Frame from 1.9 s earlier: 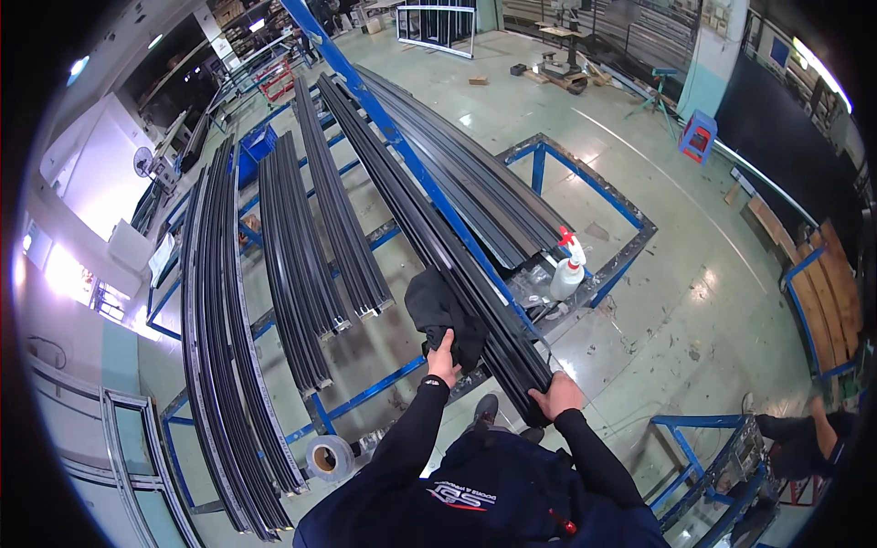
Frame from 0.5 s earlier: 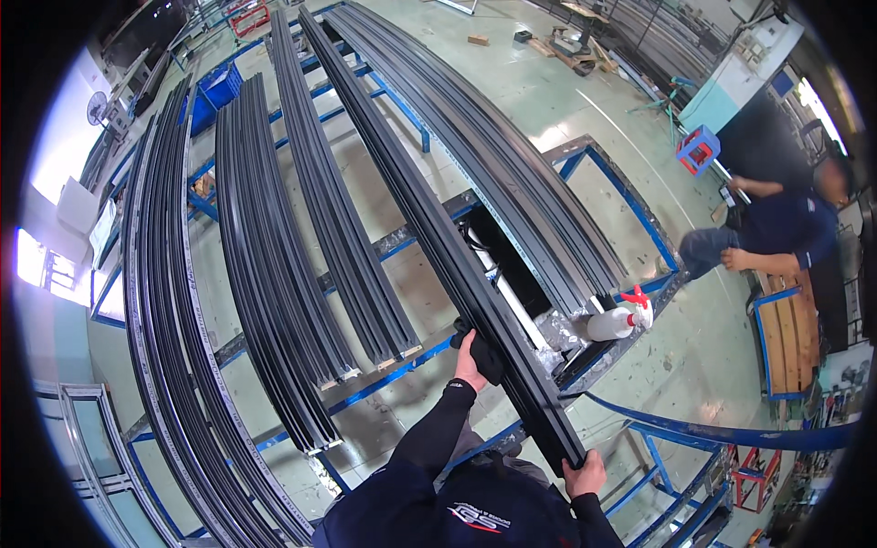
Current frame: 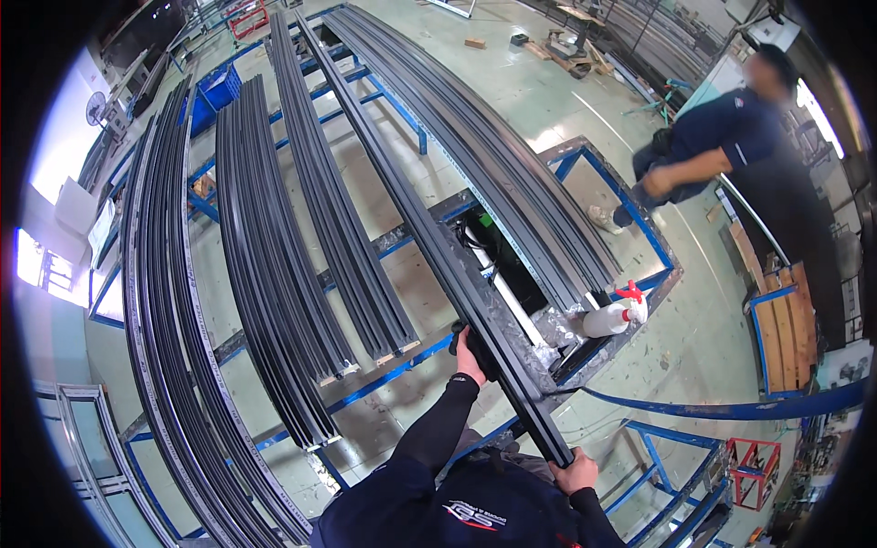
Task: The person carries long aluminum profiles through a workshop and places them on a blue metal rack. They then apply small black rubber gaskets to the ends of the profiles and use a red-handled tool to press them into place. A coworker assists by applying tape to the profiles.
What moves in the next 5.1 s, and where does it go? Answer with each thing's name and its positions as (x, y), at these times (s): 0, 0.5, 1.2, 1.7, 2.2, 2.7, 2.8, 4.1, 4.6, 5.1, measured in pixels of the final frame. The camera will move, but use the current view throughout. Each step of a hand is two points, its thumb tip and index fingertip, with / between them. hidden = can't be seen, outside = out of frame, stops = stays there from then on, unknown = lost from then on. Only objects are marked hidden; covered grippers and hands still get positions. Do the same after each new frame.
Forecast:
long grooved dark aluminum profile: (414, 212) (409, 212) (406, 213) (412, 216) (402, 220) (346, 275) (314, 304) hidden hidden outside
black cloth: (476, 353) (476, 351) (461, 317) (458, 305) (479, 336) (471, 400) (442, 443) outside (689, 544) outside
left hand: (467, 327)/(485, 325) (467, 327)/(485, 325) (439, 292)/(464, 289) (433, 274)/(459, 273) (438, 310)/(470, 313) (411, 402)/(443, 387) (376, 446)/(414, 429) outside outside/(694, 530) outside
right hand: (552, 465)/(571, 458) (551, 464)/(569, 456) (570, 485)/(582, 481) (575, 489)/(589, 487) (568, 517)/(581, 516) (546, 540)/(557, 537) (527, 539)/(539, 536) unknown

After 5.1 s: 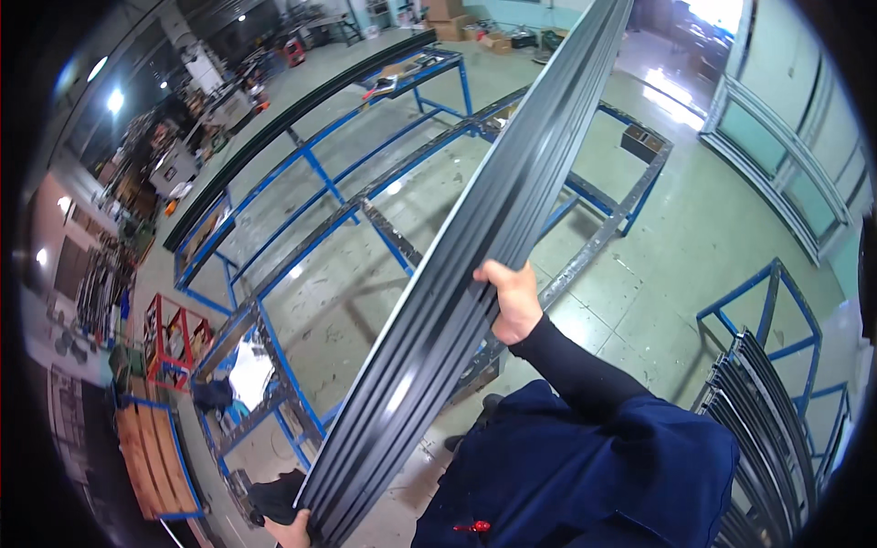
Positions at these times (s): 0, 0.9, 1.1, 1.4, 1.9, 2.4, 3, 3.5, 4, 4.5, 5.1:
long grooved dark aluminum profile: (449, 295) (441, 329) (443, 327) (517, 258) stops
black cloth: (278, 497) (292, 411) (302, 413) (303, 397) (468, 241) (671, 199) (638, 108) (577, 76) (563, 95) stops
thin metal blade: hidden hidden hidden hidden hidden hidden hidden hidden hidden (621, 75) (657, 98)
left hand: (303, 515)/(270, 500) (302, 422)/(297, 410) (307, 417)/(303, 405) (296, 391)/(293, 385) (459, 217)/(463, 218) (673, 184)/(664, 178) (629, 88)/(619, 92) (572, 53)/(560, 56) (589, 108)/(583, 106) (621, 74)/(618, 78) (659, 101)/(658, 100)
right hand: (481, 269)/(484, 256) (475, 294)/(480, 299) (476, 307)/(493, 304) (516, 323)/(524, 320) (610, 305)/(605, 306) (687, 193)/(672, 190) (724, 236)/(723, 242) (717, 145)/(717, 148) (696, 142)/(695, 144) (637, 82)/(637, 87) (647, 98)/(646, 102)

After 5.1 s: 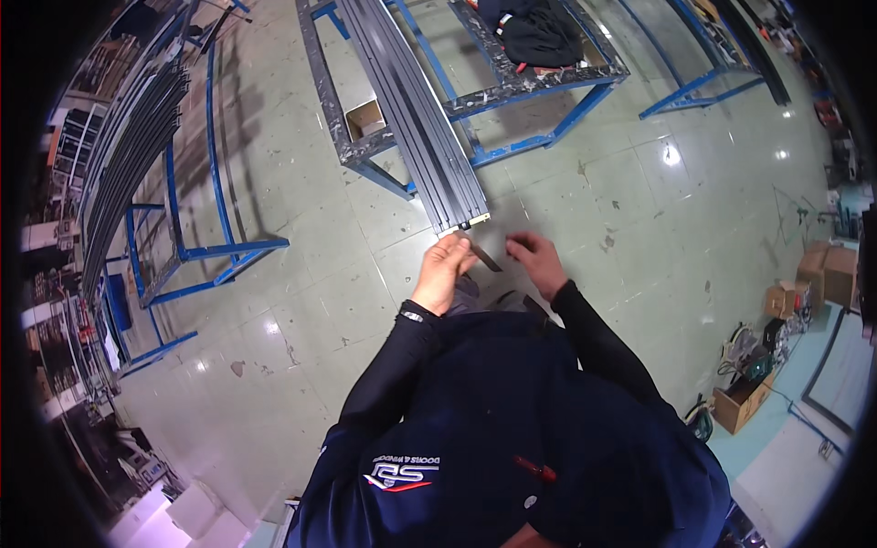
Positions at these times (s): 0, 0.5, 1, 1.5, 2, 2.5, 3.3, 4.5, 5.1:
thin metal blade: (481, 255) (457, 243) (495, 238) (496, 194) (541, 185) (607, 169) (573, 165) (500, 157) (463, 171)
left hand: (464, 242)/(470, 244) (437, 237)/(438, 246) (474, 236)/(478, 238) (474, 205)/(463, 201) (485, 207)/(472, 209) (482, 207)/(476, 201) (490, 228)/(491, 225) (495, 202)/(492, 210) (476, 191)/(474, 204)
right hand: (509, 245)/(505, 243) (485, 203)/(486, 206) (483, 201)/(479, 210) (501, 198)/(495, 201) (544, 187)/(550, 188) (607, 172)/(608, 172) (576, 166)/(576, 165) (508, 161)/(504, 159) (470, 172)/(468, 168)

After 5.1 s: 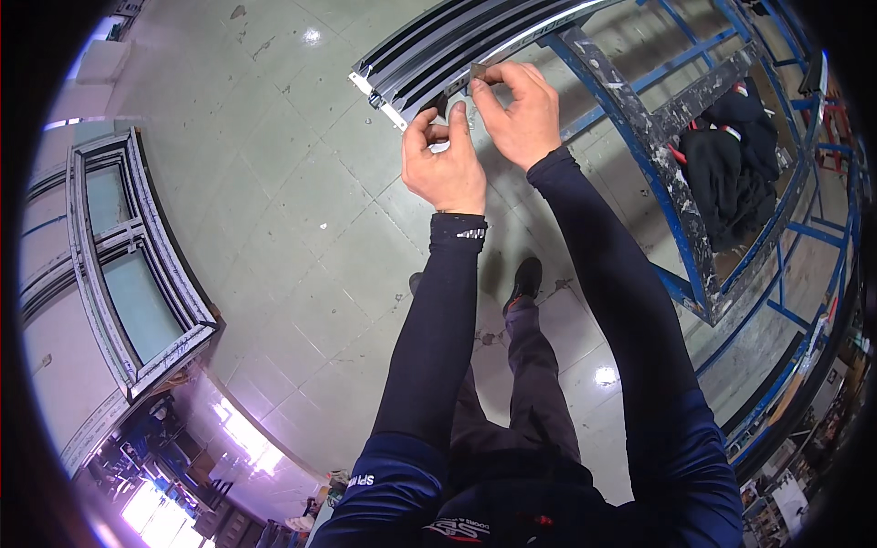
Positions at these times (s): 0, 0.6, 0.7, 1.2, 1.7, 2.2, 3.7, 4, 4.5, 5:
long aluminum profile with white printed tape: (815, 364) (815, 364) (815, 364) (815, 364) (815, 364) (815, 364) (815, 364) (815, 364) (815, 364) (808, 431)
thin metal blade: (478, 74) (478, 73) (475, 74) (494, 71) (478, 74) (456, 123) (523, 491) (569, 502) (680, 524) (696, 500)
small black strip: (438, 107) (463, 101) (467, 100) (463, 92) (465, 98) (417, 344) hidden hidden hidden hidden
left hand: (454, 109)/(433, 115) (468, 127)/(462, 127) (465, 185)/(459, 181) (456, 104)/(470, 108) (458, 110)/(470, 130) (411, 341)/(416, 347) (621, 386)/(604, 392) (648, 445)/(642, 440) (694, 479)/(680, 474) (705, 474)/(697, 476)
right hand: (481, 85)/(486, 82) (478, 88)/(485, 83) (482, 90)/(490, 87) (499, 83)/(500, 77) (492, 89)/(492, 81) (451, 148)/(454, 141) (529, 496)/(528, 492) (575, 505)/(575, 501) (683, 524)/(683, 521) (708, 498)/(709, 495)

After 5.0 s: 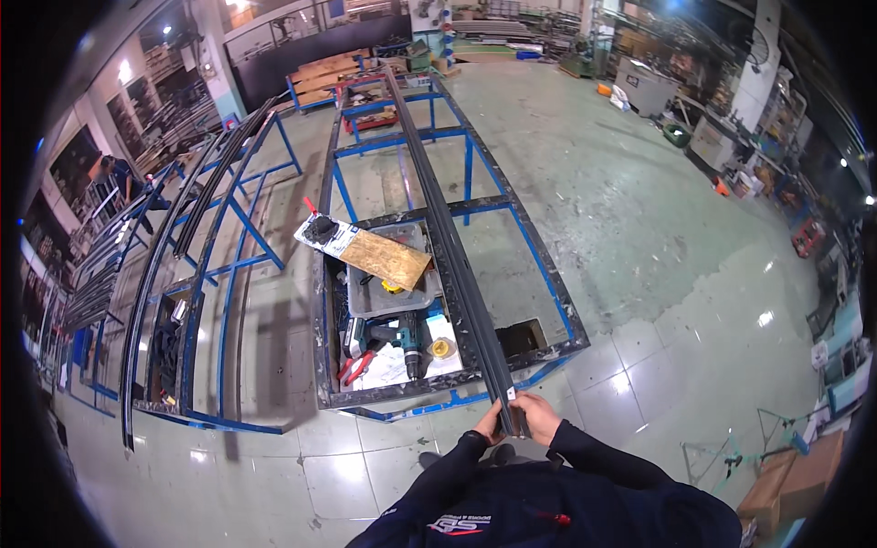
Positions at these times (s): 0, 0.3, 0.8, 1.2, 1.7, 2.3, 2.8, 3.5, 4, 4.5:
long aluminum profile with white printed tape: (428, 185) (426, 191) (439, 192) (456, 216) (465, 254) (475, 259) (483, 252) (496, 261) (482, 267) (491, 271)
thin metal blade: (515, 422) (523, 393) (576, 423) (567, 416) (583, 429) (548, 394) (560, 388) (541, 369) (529, 362) (530, 362)
left hand: (499, 393)/(517, 400) (492, 389)/(482, 400) (490, 394)/(481, 408) (522, 386)/(500, 377) (534, 386)/(504, 375) (527, 383)/(503, 379) (505, 405)/(496, 407) (541, 375)/(542, 384) (531, 368)/(533, 380) (533, 369)/(536, 380)
right hand: (515, 400)/(508, 399) (527, 379)/(520, 382) (575, 409)/(567, 411) (570, 404)/(564, 405) (586, 416)/(581, 418) (555, 383)/(551, 386) (569, 379)/(564, 381) (571, 399)/(566, 397) (560, 400)/(558, 396) (559, 392)/(558, 388)

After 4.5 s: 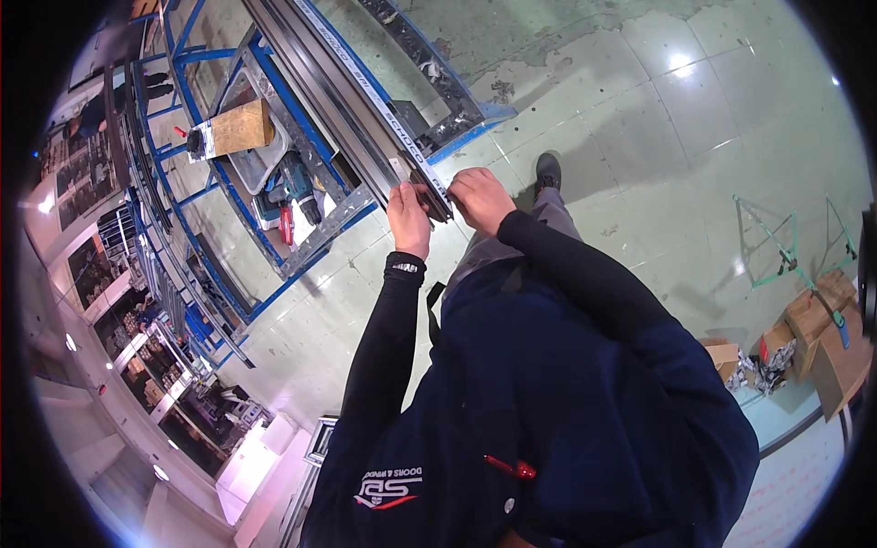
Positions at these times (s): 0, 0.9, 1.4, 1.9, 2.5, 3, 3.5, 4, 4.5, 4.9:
long aluminum profile with white printed tape: (322, 66) (319, 64) (311, 55) (311, 55) (311, 55) (311, 55) (314, 67) (274, 23) stops
thin metal blade: (400, 173) (419, 174) (431, 170) (431, 162) (373, 192) (376, 230) (380, 262) (490, 71) outside hidden
left hand: (404, 183)/(420, 191) (421, 183)/(426, 190) (436, 188)/(425, 191) (433, 183)/(425, 180) (375, 199)/(389, 195) (403, 217)/(409, 223) (343, 240)/(350, 245) (486, 71)/(504, 79) outside unknown
right hand: (456, 201)/(455, 195) (460, 212)/(457, 205) (452, 206)/(451, 198) (450, 206)/(452, 205) (632, 153)/(630, 152) (432, 245)/(438, 235) (450, 166)/(448, 173) (545, 126)/(542, 127) outside unknown

